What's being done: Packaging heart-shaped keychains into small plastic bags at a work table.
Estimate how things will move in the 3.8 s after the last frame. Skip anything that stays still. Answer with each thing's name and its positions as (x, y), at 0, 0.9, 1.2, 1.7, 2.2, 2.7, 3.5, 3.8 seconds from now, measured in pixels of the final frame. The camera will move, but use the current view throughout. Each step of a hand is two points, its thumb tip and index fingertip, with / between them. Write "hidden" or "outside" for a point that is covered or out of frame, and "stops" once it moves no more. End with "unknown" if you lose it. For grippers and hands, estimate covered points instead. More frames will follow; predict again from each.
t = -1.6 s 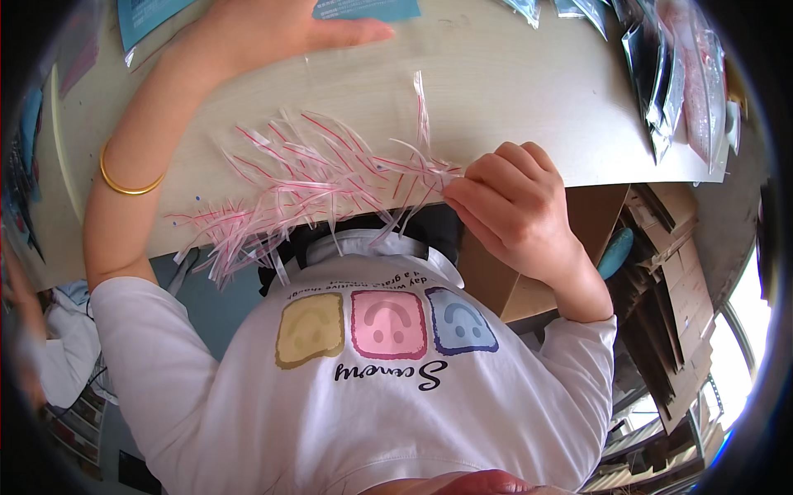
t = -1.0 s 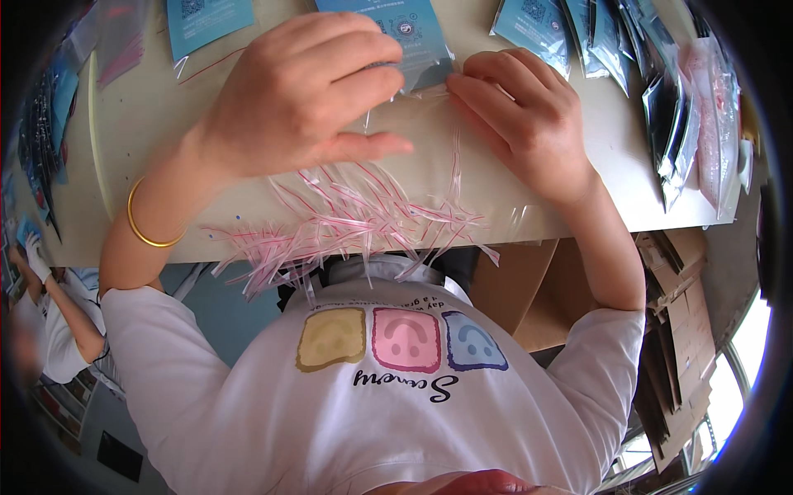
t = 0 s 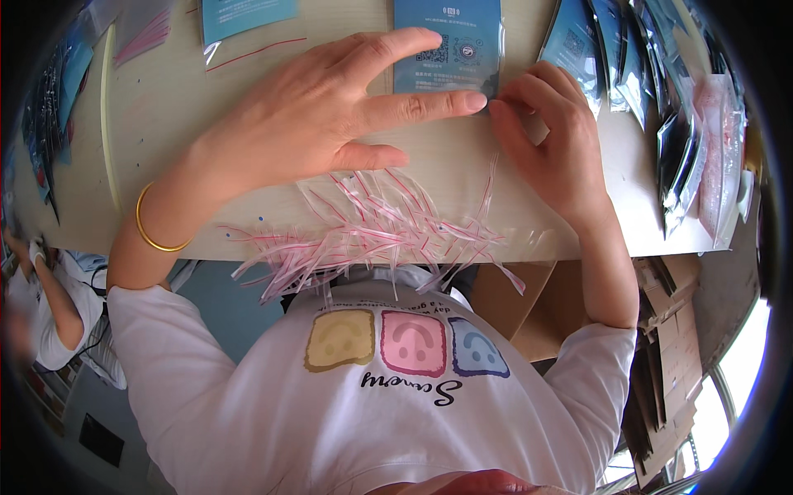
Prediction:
blue card in clear bag: (447, 43) (448, 45) (448, 34) (553, 16) (566, 51) stops
blue card in clear bag: (248, 15) (248, 15) (248, 15) outside (471, 24) (475, 44) (474, 55) (474, 36)
thin red peel strip: (255, 51) (255, 51) (255, 51) (447, 108) (459, 106) (484, 110) hidden hidden
left hand: (379, 142)/(460, 97) (370, 148)/(440, 94) (371, 144)/(433, 87) (460, 72)/(500, 31) (487, 97)/(528, 47) (482, 96)/(522, 50) (480, 84)/(524, 26) (414, 100)/(443, 59)
right hand: (504, 110)/(509, 105) (541, 138)/(504, 94) (527, 123)/(512, 76) (561, 103)/(561, 57) (504, 124)/(509, 105) (507, 121)/(513, 111) (514, 129)/(519, 103) (499, 109)/(501, 94)

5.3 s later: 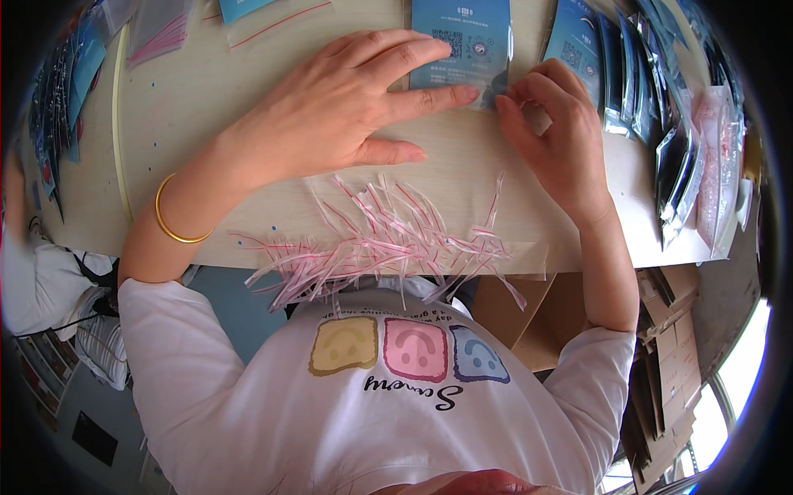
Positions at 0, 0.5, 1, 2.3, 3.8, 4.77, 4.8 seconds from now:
blue card in clear bag: (461, 43) (457, 38) (531, 20) (553, 25) stops
blue card in clear bag: (252, 7) (252, 7) outside (467, 34) (436, 33) stops
thin red peel strip: (280, 22) (280, 22) (305, 10) (475, 81) hidden hidden hidden
left hand: (405, 144)/(470, 97) (393, 137)/(461, 89) (304, 8)/outside (472, 96)/(505, 46) (379, 93)/(382, 79) (379, 131)/(444, 83) (379, 131)/(443, 83)
right hand: (509, 106)/(520, 105) (548, 136)/(526, 93) (550, 107)/(545, 62) (492, 110)/(499, 104) (498, 102)/(503, 91) (490, 89)/(507, 92) (490, 89)/(507, 92)

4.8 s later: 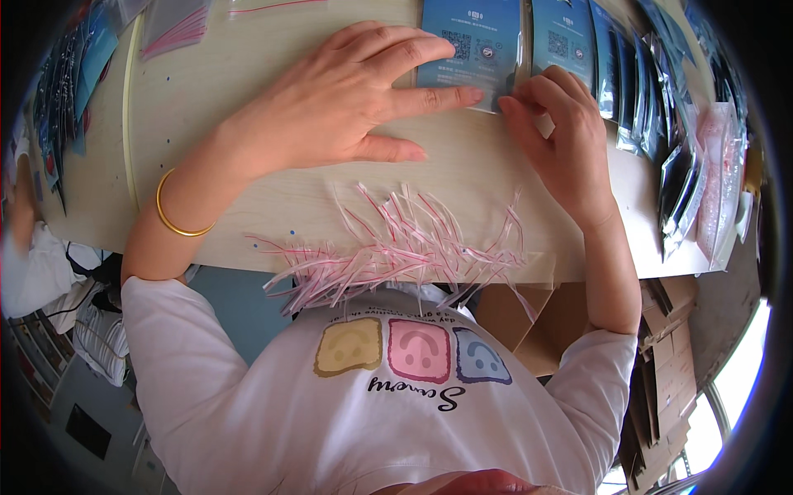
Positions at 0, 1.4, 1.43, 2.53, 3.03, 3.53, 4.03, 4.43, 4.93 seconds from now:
blue card in clear bag: (470, 43) (556, 49) stops
blue card in clear bag: hidden (459, 38) (467, 42) (499, 109) (479, 67) (454, 49) (447, 43) (445, 42) (441, 45)
thin red peel strip: (278, 5) (449, 111) (457, 119) (517, 229) hidden hidden hidden hidden hidden
left hand: (404, 141)/(471, 98) (462, 90)/(499, 54) (468, 95)/(507, 57) (486, 110)/(514, 60) (437, 136)/(468, 78) (395, 114)/(396, 106) (391, 104)/(400, 82) (384, 151)/(456, 103) (387, 151)/(454, 100)
right hand: (513, 105)/(529, 110) (562, 133)/(566, 113) (552, 134)/(555, 113) (548, 261)/(549, 261) (508, 141)/(509, 112) (498, 130)/(500, 112) (501, 106)/(510, 99) (501, 108)/(509, 102) (500, 110)/(511, 108)

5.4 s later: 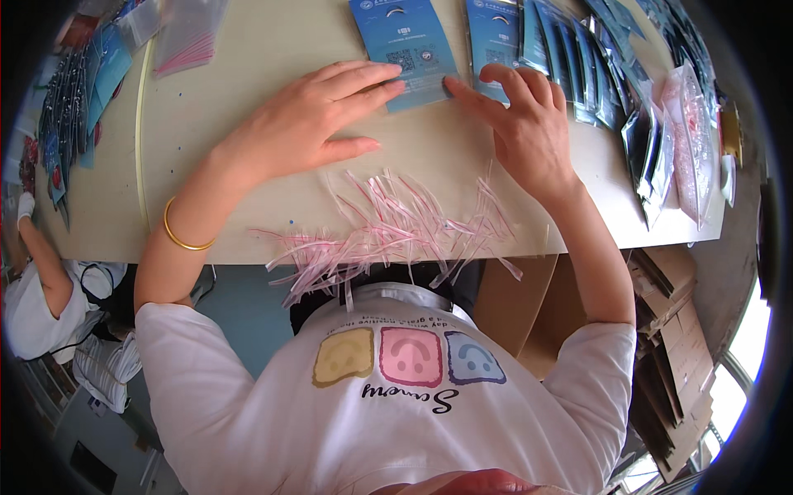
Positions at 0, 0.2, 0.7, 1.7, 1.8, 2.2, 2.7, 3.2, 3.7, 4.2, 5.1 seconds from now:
blue card in clear bag: (494, 40) (494, 40) (494, 40) (494, 40) (494, 40) (494, 40) (527, 74) hidden hidden hidden hidden
blue card in clear bag: (404, 49) (397, 49) (409, 57) (414, 81) (400, 78) (385, 72) (500, 13) hidden hidden hidden hidden
large bunch of bagged blue cards: (613, 93) (613, 93) (613, 93) (613, 93) (613, 93) (613, 93) (602, 94) (605, 81) (616, 85) (665, 296) hidden
small bunch of bagged blue cards: hidden hidden hidden hidden hidden (615, 20) (615, 20) (615, 20) (615, 20) (615, 20) (612, 48)
left hand: (364, 138)/(404, 90) (361, 136)/(391, 91) (360, 128)/(395, 92) (331, 141)/(351, 105) (328, 121)/(338, 80) (362, 75)/(355, 49) (506, 25)/(503, 18) (599, 41)/(578, 29) (641, 88)/(618, 68) (661, 312)/(658, 283) (598, 116)/(626, 82)
right hand: (498, 115)/(453, 87) (492, 105)/(448, 81) (453, 112)/(436, 83) (435, 140)/(411, 109) (429, 140)/(408, 109) (590, 133)/(609, 109) (649, 148)/(643, 160) (634, 90)/(644, 99) (641, 99)/(651, 83) (658, 313)/(679, 293) (658, 47)/(677, 36)

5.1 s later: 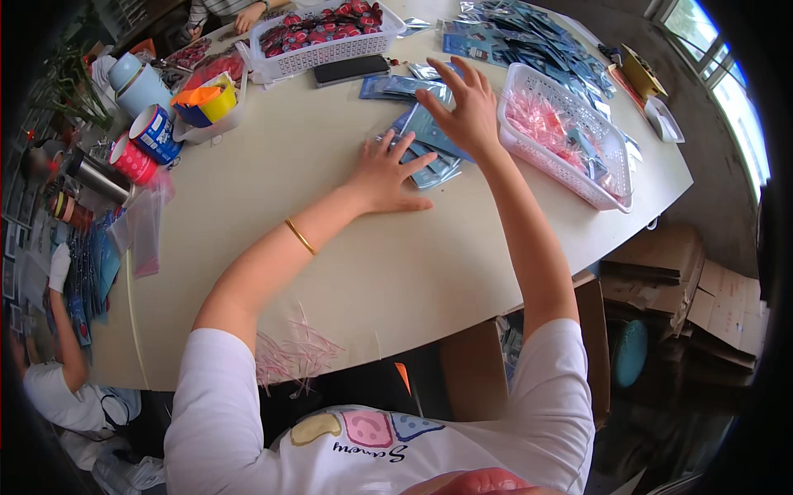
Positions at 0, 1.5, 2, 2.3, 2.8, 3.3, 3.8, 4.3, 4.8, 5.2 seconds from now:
small bunch of bagged blue cards: (424, 130) (384, 167) (373, 171) (386, 171) (567, 241) (545, 382) hidden hidden hidden hidden
stack of clear plastic bags: (145, 233) (145, 233) (145, 233) (145, 233) (145, 233) (145, 233) (155, 217) (163, 211) (158, 223) (172, 236)
left hand: (427, 205)/(436, 154) (359, 197)/(304, 141) (335, 140)/(333, 139) (387, 136)/(387, 136) (573, 194)/(571, 187) (569, 353)/(566, 334) (165, 224)/(134, 211) (180, 238)/(148, 219) (192, 255)/(151, 232) (182, 247)/(153, 226)
right hand: (428, 99)/(441, 67) (435, 139)/(454, 122) (387, 151)/(421, 130) (397, 149)/(427, 129) (572, 209)/(610, 174) (582, 352)/(601, 342) (545, 312)/(546, 296) (169, 202)/(185, 199) (176, 231)/(184, 229) (187, 238)/(192, 203)

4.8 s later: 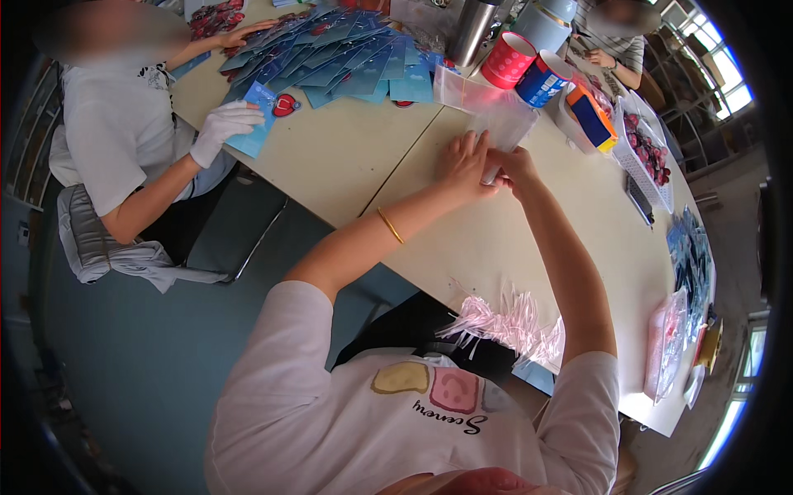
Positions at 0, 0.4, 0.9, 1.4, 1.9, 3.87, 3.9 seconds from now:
stack of clear plastic bags: (498, 134) (488, 151) (488, 146) (449, 202) (442, 214) stops
large bunch of blue keychain cards: (359, 64) (359, 64) (359, 64) (359, 64) (351, 60) (392, 145) (392, 141)
left hand: (495, 185)/(487, 131) (494, 171)/(471, 119) (478, 126)/(472, 127) (444, 158)/(436, 132) (352, 46)/(329, 26) (399, 175)/(374, 131) (396, 175)/(367, 128)
right hand: (488, 149)/(490, 153) (489, 163)/(510, 146) (482, 143)/(501, 138) (487, 196)/(497, 196) (382, 64)/(381, 74) (404, 122)/(398, 122) (401, 121)/(395, 122)

